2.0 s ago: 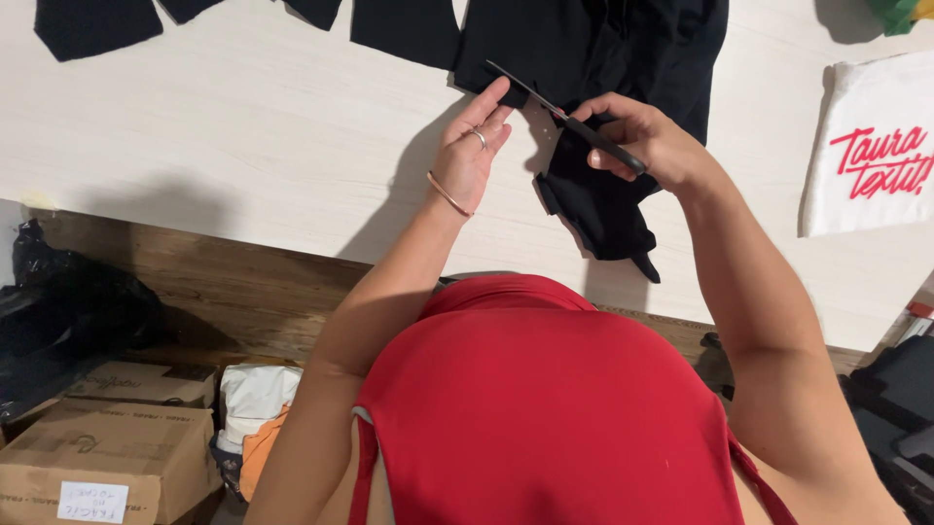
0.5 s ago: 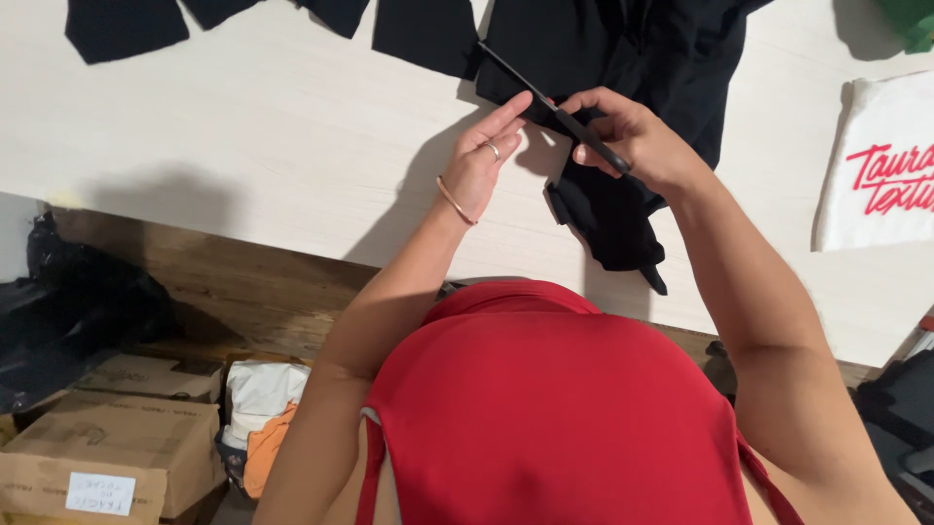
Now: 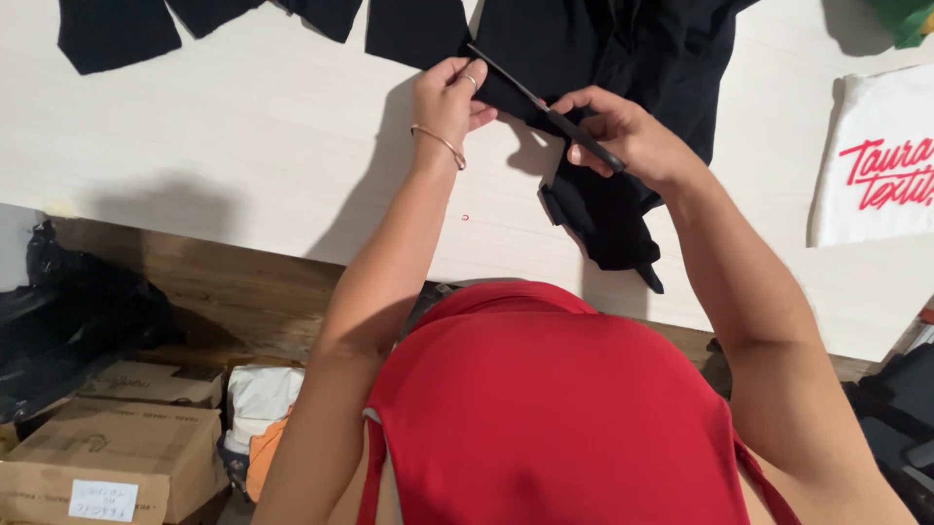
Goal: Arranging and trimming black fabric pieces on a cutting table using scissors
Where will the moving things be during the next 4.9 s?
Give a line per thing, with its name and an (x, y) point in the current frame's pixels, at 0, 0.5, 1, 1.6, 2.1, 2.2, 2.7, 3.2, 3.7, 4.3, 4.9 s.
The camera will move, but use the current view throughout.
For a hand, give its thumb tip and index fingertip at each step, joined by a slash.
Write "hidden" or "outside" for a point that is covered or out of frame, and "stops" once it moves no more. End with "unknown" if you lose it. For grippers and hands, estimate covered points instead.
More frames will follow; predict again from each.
black and red handled scissors: (549, 111) (536, 107) (522, 95) (520, 96) (596, 46) (628, 41) (556, 171) (456, 110) (636, 206) (622, 205) (597, 203)
large crumpled black fabric: (630, 90) (630, 90) (630, 90) (630, 90) (678, 81) (714, 75) (745, 135) stops
small tapered black fabric strip: hidden hidden hidden hidden (496, 89) (501, 92) (503, 110) (507, 89) (507, 77) stops
left hand: (480, 66)/(485, 74) (480, 65)/(482, 73) (483, 66)/(486, 72) (486, 68)/(483, 76) (476, 64)/(473, 63) (480, 60)/(477, 59) (410, 100)/(428, 79) (415, 77)/(455, 67) (424, 32)/(454, 40) (485, 143)/(520, 92) (327, 6)/outside
right hand: (567, 156)/(551, 118) (553, 151)/(541, 114) (538, 142)/(528, 104) (535, 143)/(526, 101) (593, 62)/(626, 10) (628, 45)/outside (569, 198)/(567, 153) (483, 153)/(495, 93) (572, 204)/(622, 201) (560, 219)/(612, 214) (563, 232)/(590, 217)

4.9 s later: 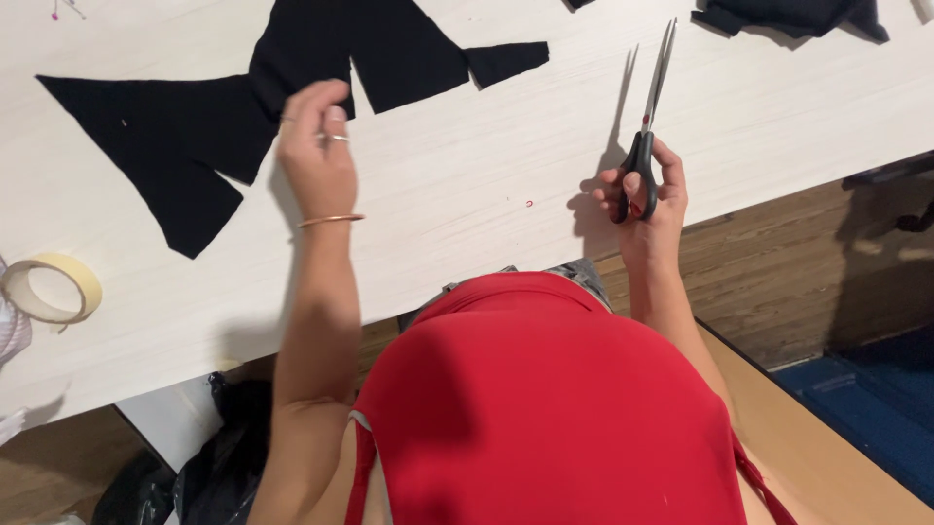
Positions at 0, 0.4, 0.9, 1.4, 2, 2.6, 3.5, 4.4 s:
left hand: (327, 108)/(343, 88) (397, 118)/(413, 107) (402, 116)/(416, 107) (403, 117)/(418, 109) (455, 126)/(464, 94) (441, 131)/(473, 77) (488, 130)/(485, 72) (507, 133)/(499, 64)
right hand: (627, 172)/(646, 142) (649, 159)/(656, 136) (646, 162)/(656, 136) (646, 161)/(655, 136) (643, 162)/(653, 135) (639, 163)/(650, 135) stops

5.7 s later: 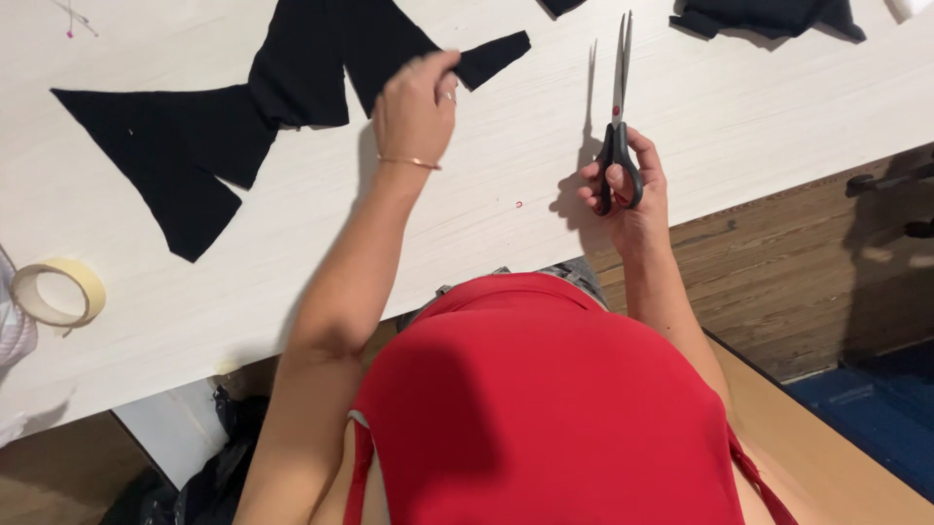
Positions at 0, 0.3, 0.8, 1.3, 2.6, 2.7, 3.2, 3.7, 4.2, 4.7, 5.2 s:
black and red handled scissors: (616, 118) (620, 116) (614, 123) (593, 57) (543, 161) (545, 161) (543, 156) (642, 77) (641, 86) stops
small tapered black fabric strip: (492, 58) (497, 50) (500, 63) (535, 98) (489, 139) (489, 141) (495, 150) (449, 107) (496, 86) (502, 72) (480, 81)
tiny triangular black fabric scrap: hidden hidden hidden hidden hidden hidden (531, 119) (609, 91) stops
left hand: (444, 80)/(459, 52) (467, 65)/(459, 37) (494, 74)/(482, 40) (501, 118)/(514, 94) (495, 119)/(495, 118) (494, 121)/(495, 120) (502, 128)/(509, 121) (447, 93)/(460, 89) (474, 123)/(469, 121) (399, 111)/(442, 75) (407, 104)/(444, 80)
right hand: (609, 166)/(620, 132) (611, 167)/(622, 134) (609, 177)/(618, 140) (535, 124)/(590, 61) (546, 223)/(548, 165) (549, 220)/(552, 165) (543, 215)/(550, 157) (667, 130)/(665, 96) (569, 113)/(584, 58) (475, 142)/(485, 81) (451, 151)/(460, 90)

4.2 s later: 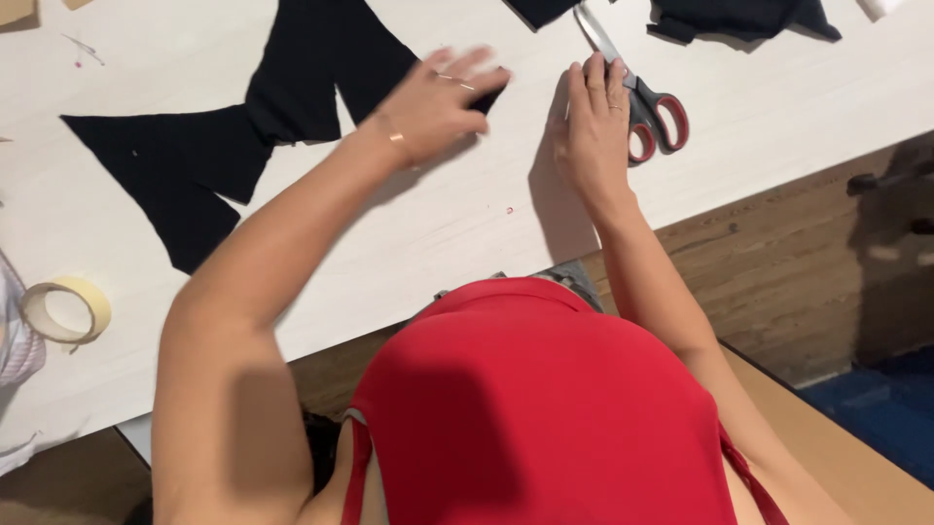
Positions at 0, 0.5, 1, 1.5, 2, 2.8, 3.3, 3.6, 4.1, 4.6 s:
small tapered black fabric strip: (486, 96) (491, 82) (469, 91) (463, 90) (466, 93) stops
left hand: (467, 133)/(462, 131) (393, 125)/(433, 88) (400, 117)/(436, 93) (398, 117)/(436, 93) (403, 117)/(439, 96) (446, 98)/(448, 97) (443, 98)/(449, 99) (446, 98)/(447, 97) (444, 101)/(451, 102) (445, 106)/(449, 109)
right hand: (558, 120)/(570, 67) (468, 151)/(475, 92) (445, 160)/(452, 102) (499, 129)/(478, 89) (472, 129)/(454, 91) (486, 128)/(475, 109) (494, 124)/(481, 107) (467, 99)/(472, 92) (501, 143)/(504, 140) (504, 134)/(485, 104)

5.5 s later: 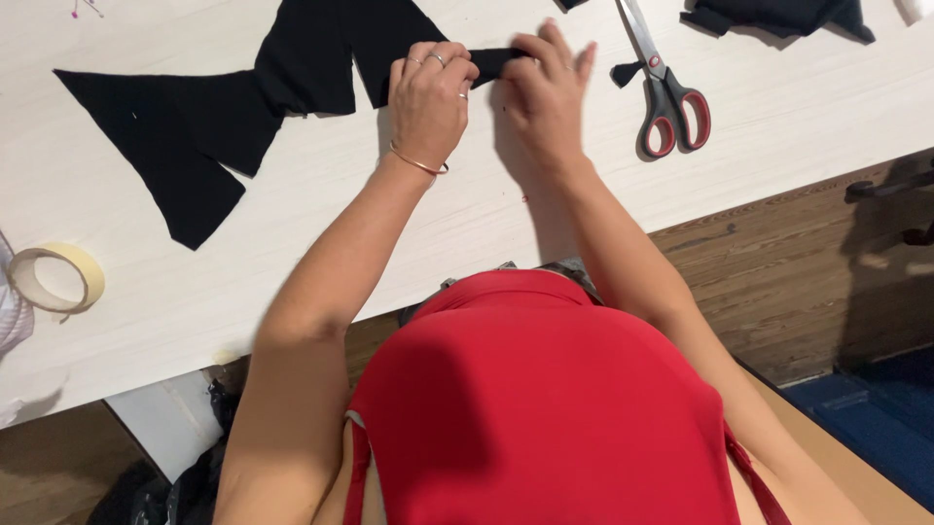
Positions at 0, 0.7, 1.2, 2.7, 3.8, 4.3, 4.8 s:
small tapered black fabric strip: (492, 63) (502, 59) (498, 64) (498, 64) (558, 111) (610, 150) (642, 118)
left hand: (459, 78)/(472, 78) (444, 86)/(484, 59) (422, 92)/(449, 83) (432, 43)/(466, 37) (544, 144)/(542, 90) (587, 186)/(609, 97) (617, 137)/(653, 93)
right hand: (509, 85)/(508, 78) (699, 460)/(686, 470) (532, 118)/(504, 95) (529, 138)/(523, 128) (563, 132)/(546, 108) (625, 136)/(616, 106) (700, 80)/(685, 55)

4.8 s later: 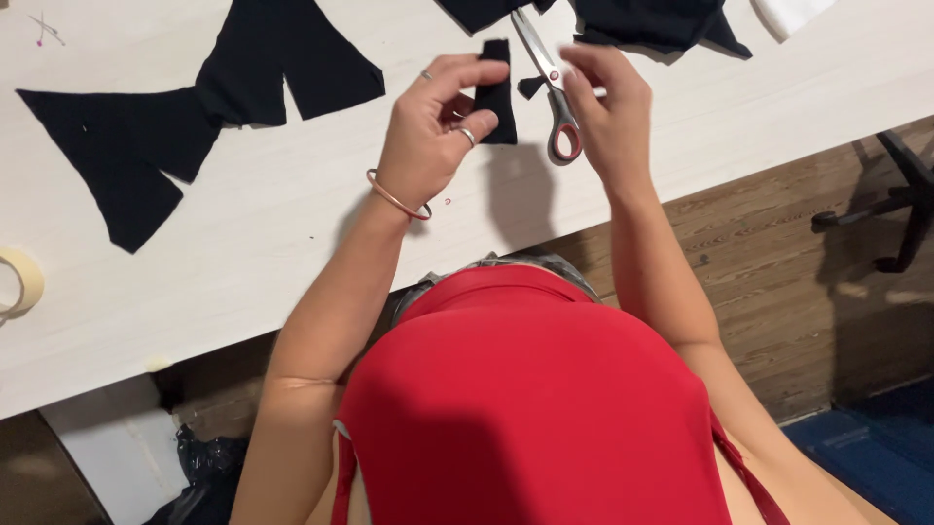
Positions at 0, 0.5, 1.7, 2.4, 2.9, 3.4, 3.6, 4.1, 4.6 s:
black and red handled scissors: (558, 83) (587, 96) (548, 126) (552, 122) (550, 111) (548, 103) (549, 98) (551, 94) (550, 89)
small tapered black fabric strip: (495, 93) (492, 32) (491, 22) (503, 29) (507, 30) (510, 37) (514, 40) (517, 49) (520, 60)
left hand: (487, 118)/(504, 74) (505, 63)/outside (510, 66)/outside (523, 83)/outside (522, 86)/(496, 3) (525, 93)/(500, 12) (528, 98)/(508, 16) (531, 104)/(513, 25) (533, 113)/(517, 36)
right hand: (568, 75)/(556, 56) (595, 137)/(603, 92) (541, 196)/(559, 130) (540, 192)/(565, 124) (537, 184)/(561, 116) (531, 173)/(559, 108) (534, 171)/(561, 103) (534, 169)/(563, 101) (535, 163)/(563, 91)

